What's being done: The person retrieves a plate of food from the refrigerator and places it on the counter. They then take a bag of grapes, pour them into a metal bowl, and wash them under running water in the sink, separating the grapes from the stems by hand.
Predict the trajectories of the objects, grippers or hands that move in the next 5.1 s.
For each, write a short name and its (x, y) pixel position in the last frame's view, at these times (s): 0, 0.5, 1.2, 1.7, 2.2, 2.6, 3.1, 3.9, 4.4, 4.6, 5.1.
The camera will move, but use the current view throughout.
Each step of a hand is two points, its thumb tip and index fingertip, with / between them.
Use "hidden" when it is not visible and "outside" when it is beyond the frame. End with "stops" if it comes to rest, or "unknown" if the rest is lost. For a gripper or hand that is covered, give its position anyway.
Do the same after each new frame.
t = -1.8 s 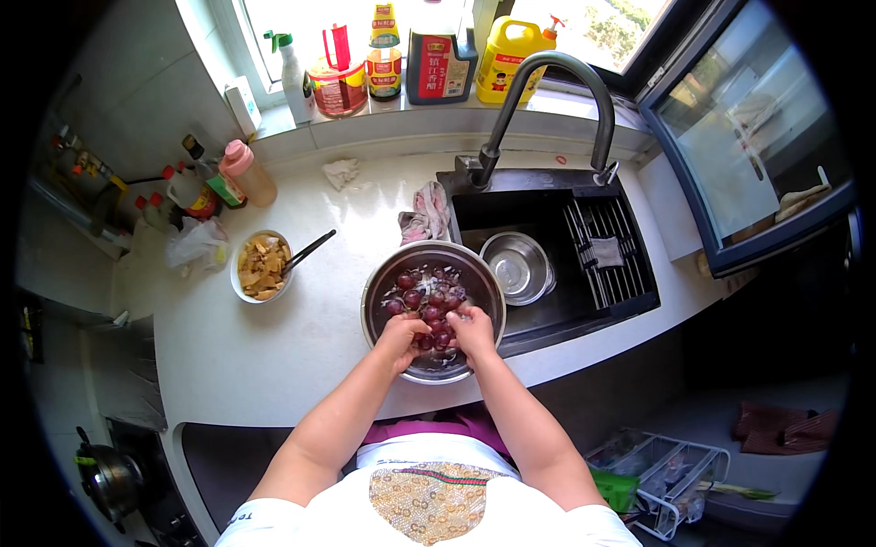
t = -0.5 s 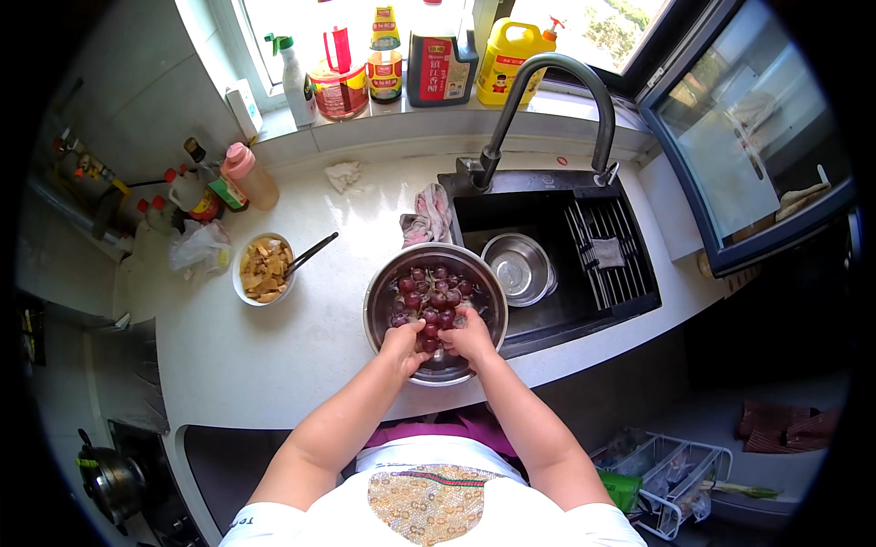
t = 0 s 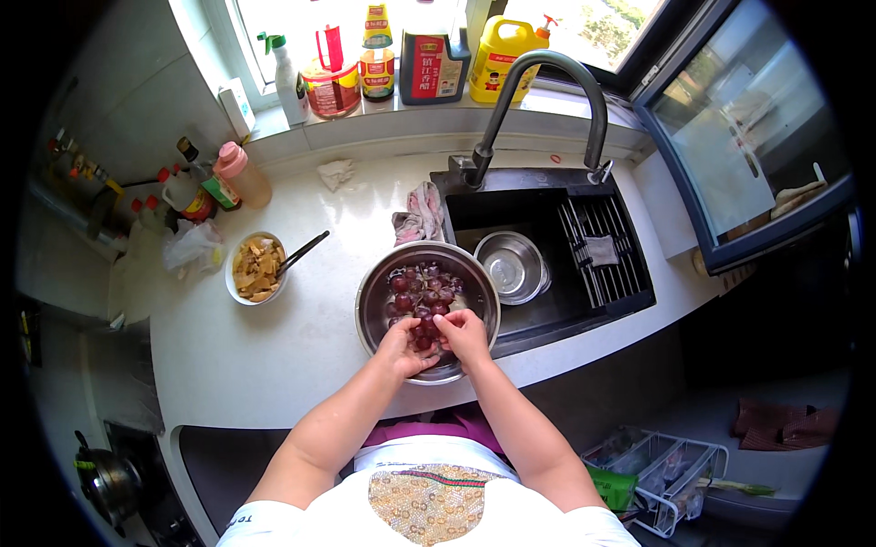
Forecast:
bunch of red grapes: (424, 304) (426, 305) (425, 307) (425, 307) (425, 308) (424, 308) (425, 308) (427, 310) (431, 313) (428, 315) (429, 323)
left hand: (419, 320)/(428, 326) (419, 325)/(427, 325) (416, 318)/(422, 318) (416, 322)/(416, 318) (417, 311)/(418, 311) (420, 314)/(421, 314) (420, 314)/(421, 314) (403, 310)/(416, 312) (411, 315)/(409, 312) (410, 301)/(392, 290) (423, 296)/(416, 289)
right hand: (439, 322)/(443, 317) (444, 326)/(444, 320) (434, 329)/(436, 320) (433, 324)/(442, 324) (429, 323)/(431, 314) (425, 319)/(425, 319) (431, 325)/(426, 315) (446, 310)/(431, 318) (446, 320)/(458, 307) (428, 316)/(456, 284) (425, 312)/(440, 289)

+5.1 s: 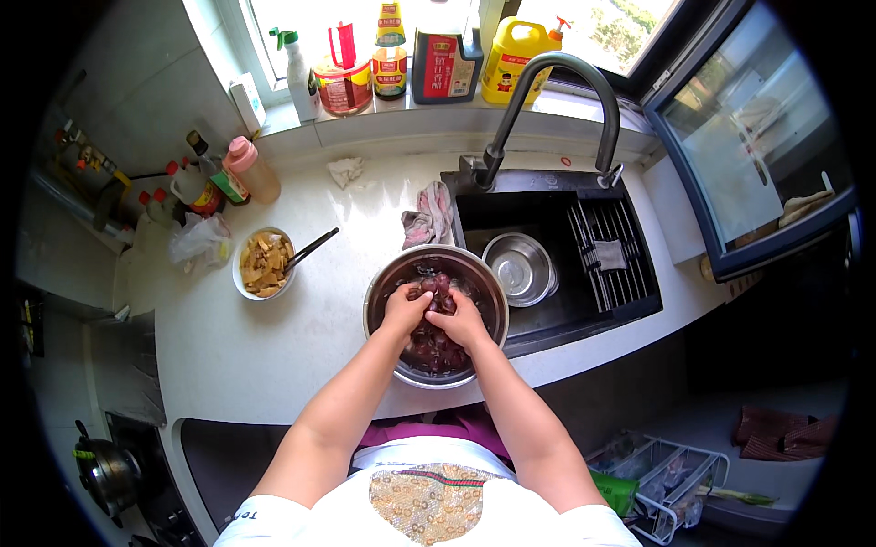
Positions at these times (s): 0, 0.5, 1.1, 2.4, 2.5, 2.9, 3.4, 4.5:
left hand: (430, 295)/(423, 288) (427, 307)/(428, 294) (433, 307)/(437, 293) (427, 300)/(427, 287) (423, 294)/(424, 282) (418, 308)/(409, 295) (424, 310)/(413, 303) (384, 337)/(378, 329)
right hand: (432, 311)/(447, 289) (458, 301)/(444, 302) (458, 304)/(456, 308) (448, 288)/(443, 296) (455, 288)/(451, 288) (438, 324)/(455, 300) (439, 323)/(452, 305) (460, 315)/(464, 291)

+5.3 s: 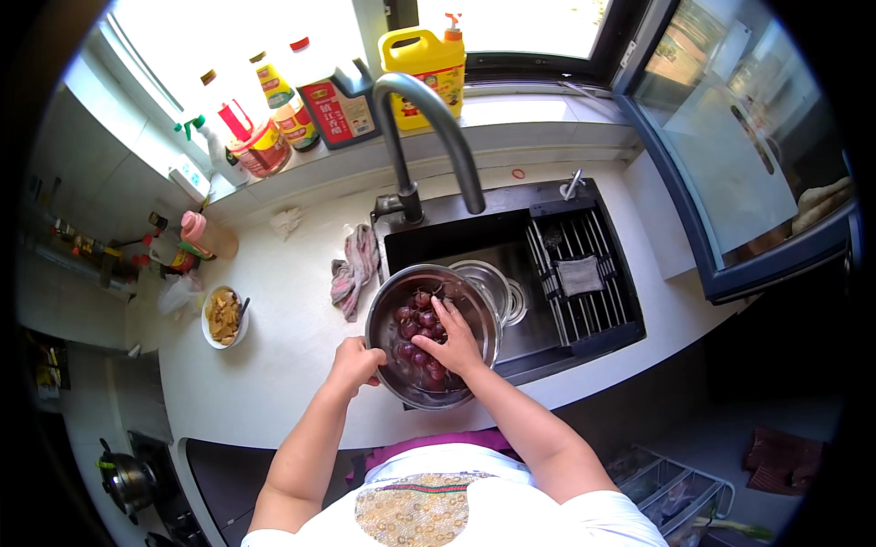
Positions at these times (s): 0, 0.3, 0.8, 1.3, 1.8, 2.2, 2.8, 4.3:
large metal bowl: (433, 336) (456, 328) (461, 313) (472, 308) (470, 288) (470, 274) (465, 292) (476, 299)
bunch of red grapes: (423, 332) (444, 324) (455, 304) (457, 301) (481, 277) (481, 274) (477, 293) (471, 307)
left hand: (382, 358)/(383, 358) (411, 339)/(405, 344) (451, 310)/(432, 308) (429, 319)/(422, 324) (422, 325)/(429, 324) (389, 249)/(380, 219) (404, 287)/(385, 274) (438, 337)/(440, 324)
right hand: (417, 341)/(436, 298) (435, 332)/(458, 291) (434, 312)/(465, 280) (451, 310)/(476, 270) (525, 312)/(521, 313) (509, 316)/(503, 314) (508, 328)/(503, 326) (453, 333)/(445, 293)

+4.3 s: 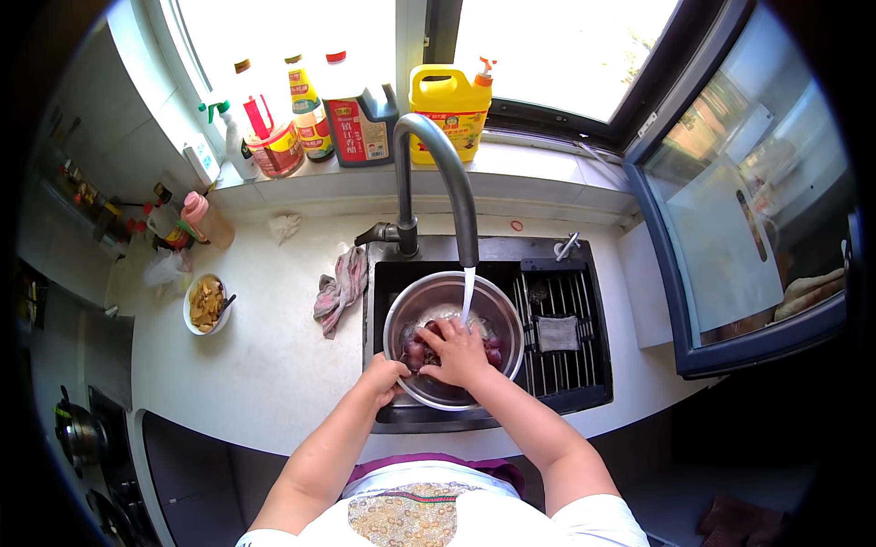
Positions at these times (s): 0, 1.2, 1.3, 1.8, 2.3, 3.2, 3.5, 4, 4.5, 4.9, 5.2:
large metal bowl: (453, 341) (469, 355) (472, 356) (470, 344) (473, 352) (459, 339) (455, 336) (453, 329) (447, 338) (416, 371) (355, 390)
bunch of red grapes: (446, 347) (466, 363) (464, 363) (475, 351) (472, 358) (440, 355) (438, 340) (447, 336) (442, 343) (408, 374) (351, 394)
left hand: (409, 371)/(413, 357) (425, 383)/(427, 370) (425, 382)/(428, 369) (427, 377)/(430, 362) (430, 380)/(432, 365) (419, 377)/(422, 361) (417, 373)/(418, 357) (412, 363)/(414, 351) (377, 252)/(352, 236) (391, 340)/(388, 315) (352, 363)/(347, 349)
right hand: (425, 369)/(424, 329) (441, 346)/(454, 318) (442, 357)/(453, 324) (445, 340)/(445, 327) (438, 346)/(441, 330) (442, 367)/(444, 320) (441, 367)/(461, 327) (507, 347)/(510, 342) (491, 374)/(483, 373) (462, 403)/(455, 403) (406, 417)/(402, 418)

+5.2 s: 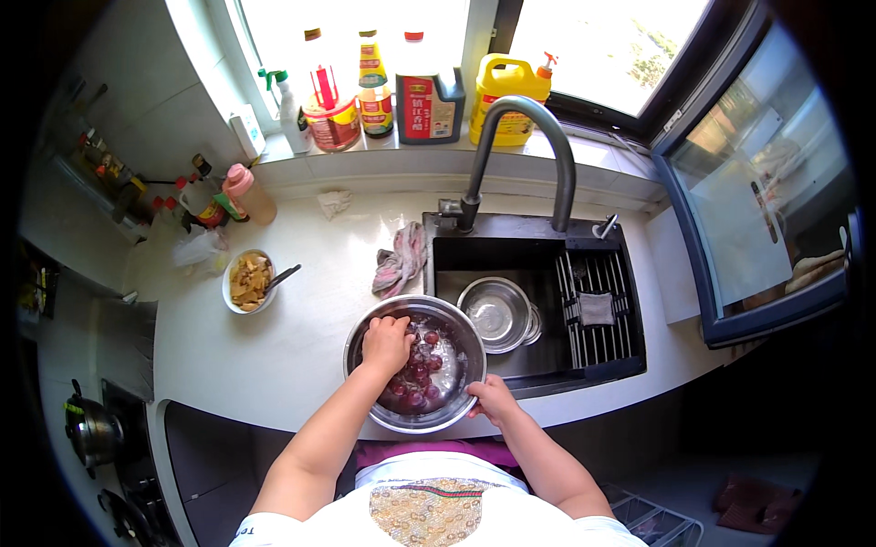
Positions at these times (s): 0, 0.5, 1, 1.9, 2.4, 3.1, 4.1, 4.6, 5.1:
left hand: (413, 336)/(408, 323) (395, 347)/(390, 338) (404, 338)/(402, 331) (406, 350)/(402, 336) (407, 353)/(407, 339) (406, 347)/(407, 333) (400, 338)/(396, 338) (401, 344)/(400, 332) (404, 352)/(404, 348)
right hand: (468, 388)/(463, 389) (416, 346)/(428, 334) (405, 335)/(418, 328) (414, 335)/(412, 339) (416, 335)/(409, 340) (410, 339)/(403, 338) (407, 342)/(414, 332) (421, 334)/(422, 335) (420, 339)/(420, 351)

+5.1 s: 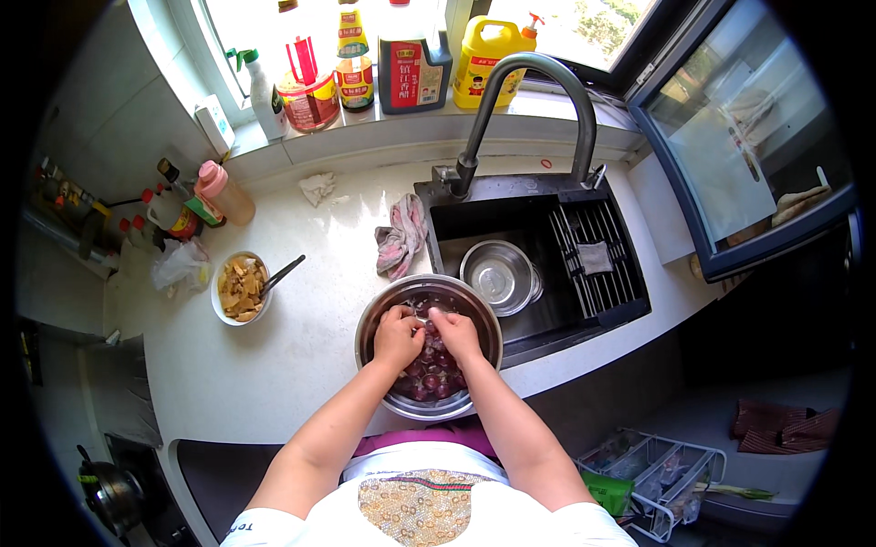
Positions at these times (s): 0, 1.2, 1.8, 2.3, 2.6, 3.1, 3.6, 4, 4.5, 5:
left hand: (420, 331)/(420, 327) (419, 326)/(418, 323) (408, 321)/(406, 316) (423, 311)/(419, 313) (421, 313)/(415, 305) (424, 314)/(425, 319) (419, 321)/(421, 314) (424, 324)/(416, 310) (422, 331)/(409, 318) (437, 345)/(432, 336)
right hand: (433, 314)/(434, 326) (428, 324)/(427, 317) (435, 325)/(437, 319) (430, 323)/(432, 315) (426, 324)/(425, 317) (427, 328)/(425, 324) (429, 326)/(427, 322) (431, 326)/(428, 319) (429, 341)/(432, 327) (434, 334)/(439, 325)

